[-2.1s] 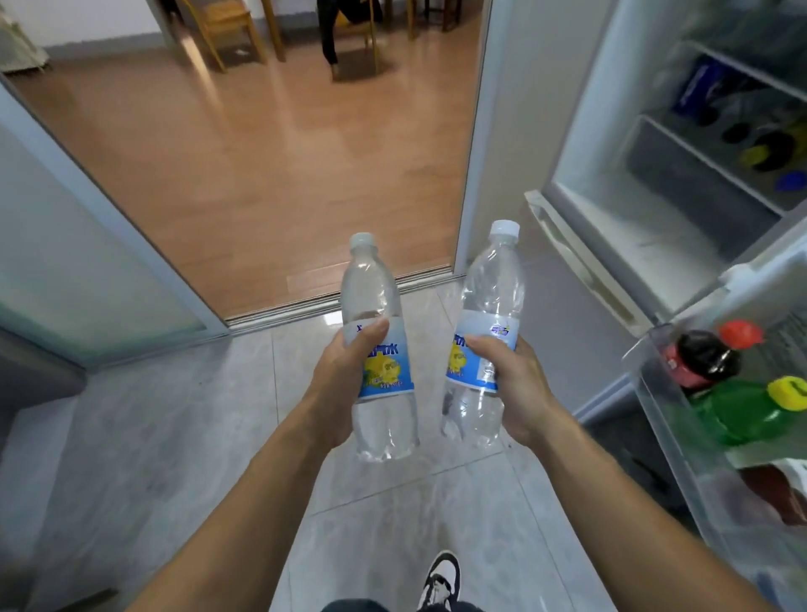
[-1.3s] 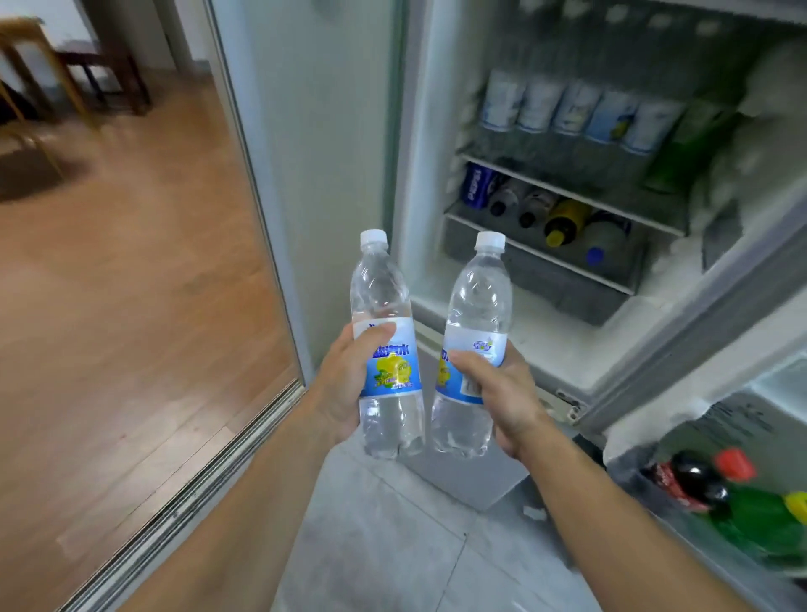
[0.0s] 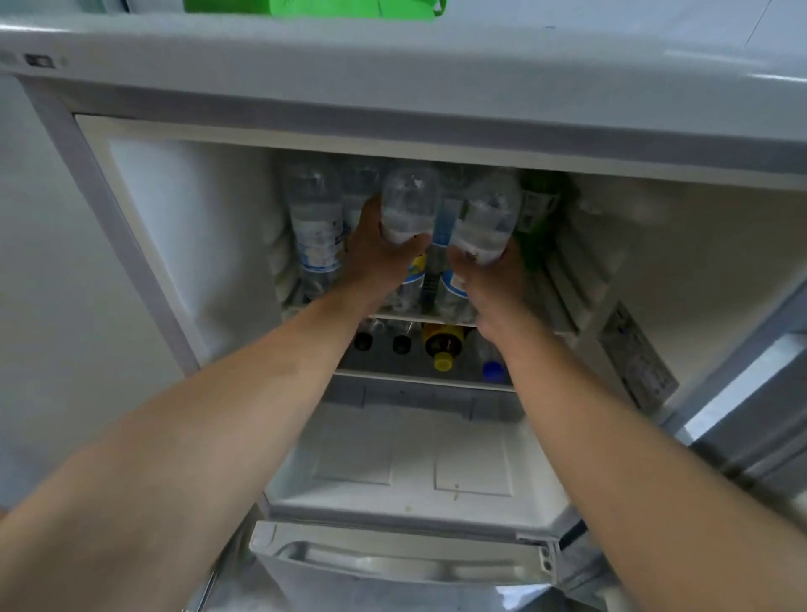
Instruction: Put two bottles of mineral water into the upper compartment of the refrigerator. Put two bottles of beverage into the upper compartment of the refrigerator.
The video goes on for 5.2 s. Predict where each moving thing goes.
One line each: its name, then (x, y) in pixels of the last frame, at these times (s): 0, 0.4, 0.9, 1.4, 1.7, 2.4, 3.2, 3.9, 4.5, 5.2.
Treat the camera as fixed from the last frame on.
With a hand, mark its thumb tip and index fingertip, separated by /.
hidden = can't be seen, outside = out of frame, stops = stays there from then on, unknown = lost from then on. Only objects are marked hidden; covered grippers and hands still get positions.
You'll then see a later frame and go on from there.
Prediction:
clear water bottle with white cap and blue lemon label: (479, 240) (461, 230) (460, 236) (456, 234) (456, 234) (447, 233) (447, 233) hidden hidden hidden
left hand: (427, 236)/(396, 199) (432, 242)/(397, 202) (420, 263)/(379, 236) (418, 261)/(383, 246) (411, 259)/(381, 251) (388, 284)/(394, 286) (537, 569)/outside outside outside outside
right hand: (445, 247)/(474, 226) (430, 238)/(464, 213) (438, 266)/(466, 250) (446, 273)/(465, 254) (458, 276)/(469, 257) (452, 293)/(455, 278) outside outside unknown

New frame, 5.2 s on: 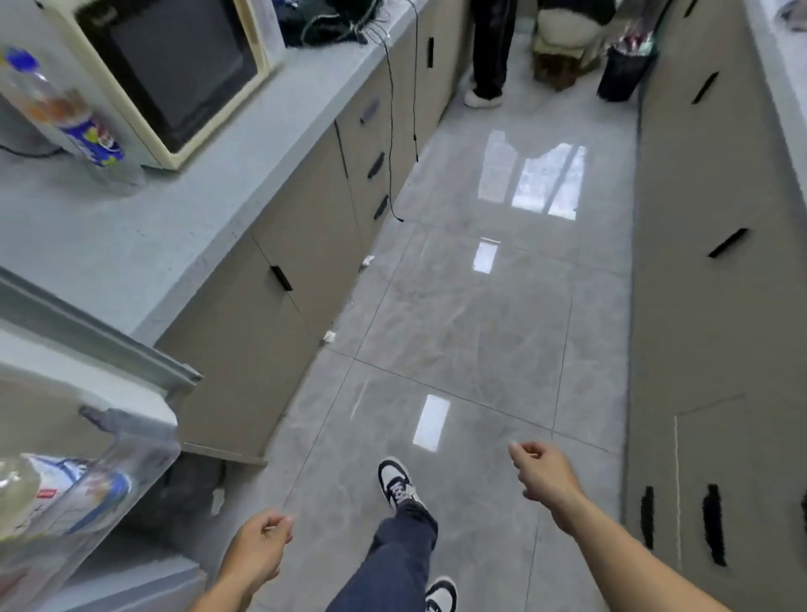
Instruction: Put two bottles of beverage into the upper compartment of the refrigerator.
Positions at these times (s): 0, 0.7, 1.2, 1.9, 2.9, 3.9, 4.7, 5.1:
orange-label soda bottle with yellow cap: (40, 114) (40, 114) (40, 114) (40, 114) outside (62, 202) (64, 231) (148, 281)
Pepsi bottle with blue cap: (81, 129) (81, 129) (81, 129) (81, 129) (44, 142) (112, 159) (127, 172) (160, 184)
left hand: (288, 525)/(288, 537) (286, 357)/(294, 363) (271, 322)/(276, 323) outside outside (33, 127)/outside (78, 172)/(40, 198) (139, 211)/(134, 245)
right hand: (510, 445)/(511, 462) (456, 307)/(467, 315) (353, 231)/(360, 235) (27, 82)/outside (13, 88)/outside (52, 100)/(28, 74) (103, 168)/(101, 140) (149, 166)/(138, 146)

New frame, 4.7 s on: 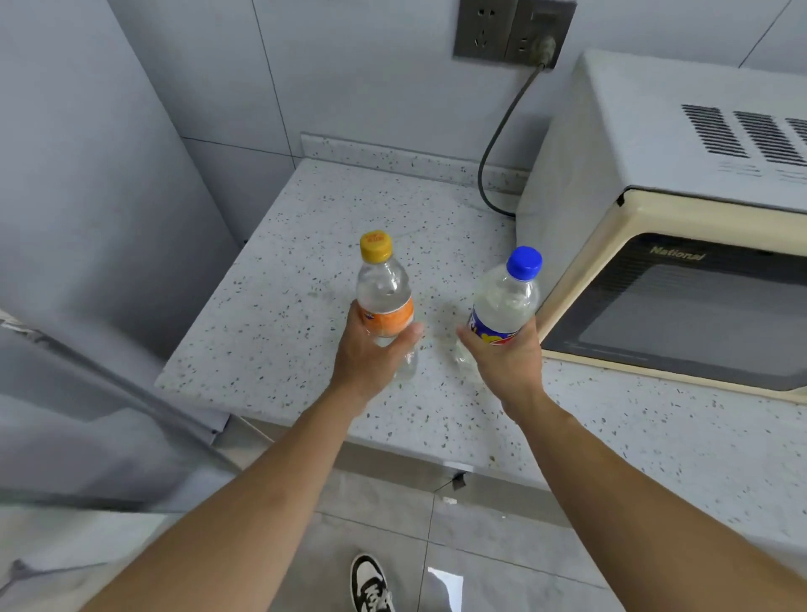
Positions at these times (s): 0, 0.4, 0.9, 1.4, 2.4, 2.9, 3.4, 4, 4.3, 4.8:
orange-label soda bottle with yellow cap: (386, 307) (342, 422) outside outside outside outside outside outside outside outside
Pepsi bottle with blue cap: (499, 312) (494, 367) (324, 544) outside outside outside outside outside outside outside
left hand: (422, 326)/(387, 296) (379, 428)/(353, 415) outside outside outside outside outside outside outside outside
right hand: (458, 327)/(502, 303) (467, 395)/(498, 365) outside/(294, 587) outside outside outside outside outside outside outside

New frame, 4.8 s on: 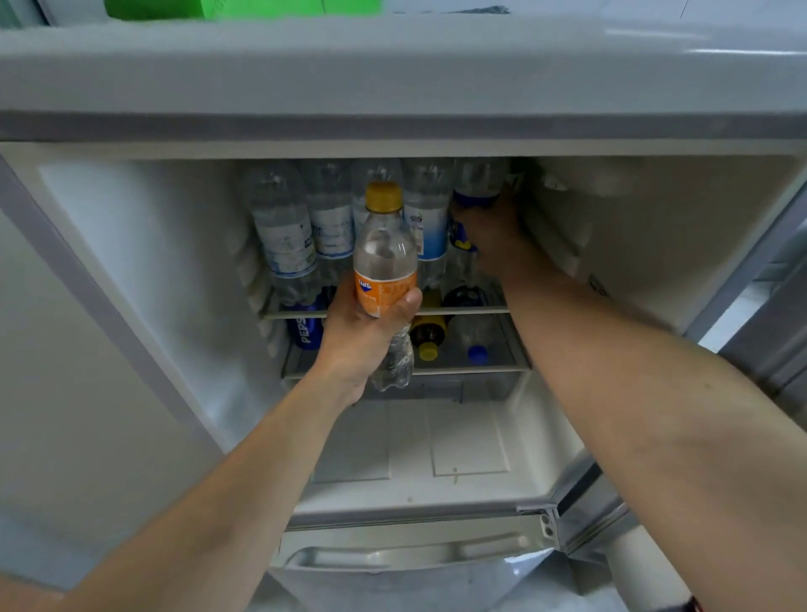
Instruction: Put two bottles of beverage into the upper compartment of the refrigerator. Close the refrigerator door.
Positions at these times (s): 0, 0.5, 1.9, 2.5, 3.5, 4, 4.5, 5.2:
orange-label soda bottle with yellow cap: (386, 288) (467, 244) (520, 216) stops
left hand: (423, 293)/(388, 262) (495, 242)/(470, 216) (452, 262)/(453, 248) (475, 268)/(482, 268) (432, 298)/(442, 283) (418, 341)/(433, 348) (458, 474)/(463, 534) outside
right hand: (444, 209)/(476, 181) (507, 256)/(501, 241) (492, 266)/(515, 243) (491, 264)/(509, 251) (493, 281)/(518, 256) (488, 338)/(491, 373) (558, 474)/(582, 538) outside

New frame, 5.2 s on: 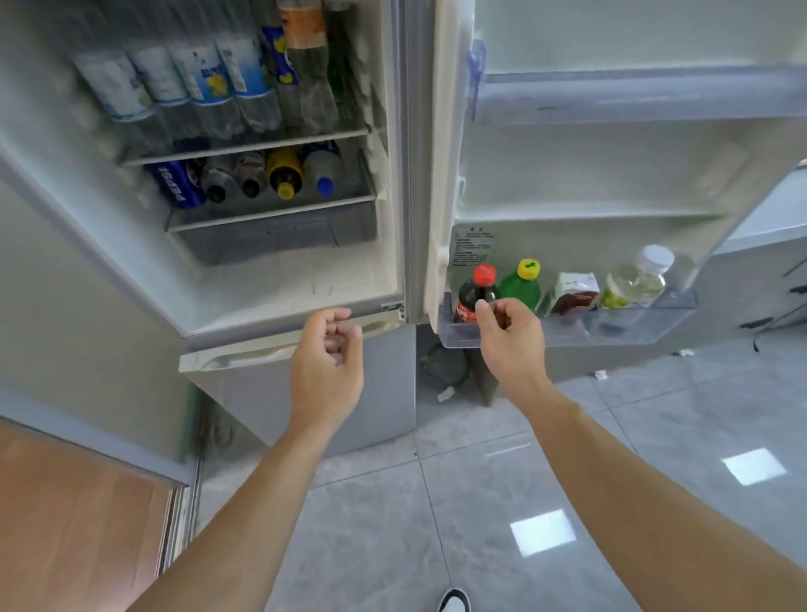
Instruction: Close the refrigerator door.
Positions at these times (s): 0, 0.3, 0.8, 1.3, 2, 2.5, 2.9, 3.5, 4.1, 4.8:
silver upper refrigerator door: (599, 158) (599, 158) (599, 158) (569, 165) (636, 225) (570, 375) (295, 325) (190, 210) (221, 155) (220, 158)
left hand: (355, 327)/(353, 316) (409, 356)/(402, 335) (567, 327)/(555, 298) (634, 324)/(606, 289) (686, 408)/(667, 373) outside outside (37, 388)/outside (54, 251)/(48, 243) (87, 247)/(66, 243)
right hand: (481, 301)/(482, 321) (568, 317)/(565, 325) (762, 234)/(742, 242) (801, 156)/(741, 183) outside/(793, 321) outside/(634, 578) (282, 611)/(321, 554) (182, 370)/(195, 354) (138, 261)/(165, 250) (142, 271)/(172, 241)

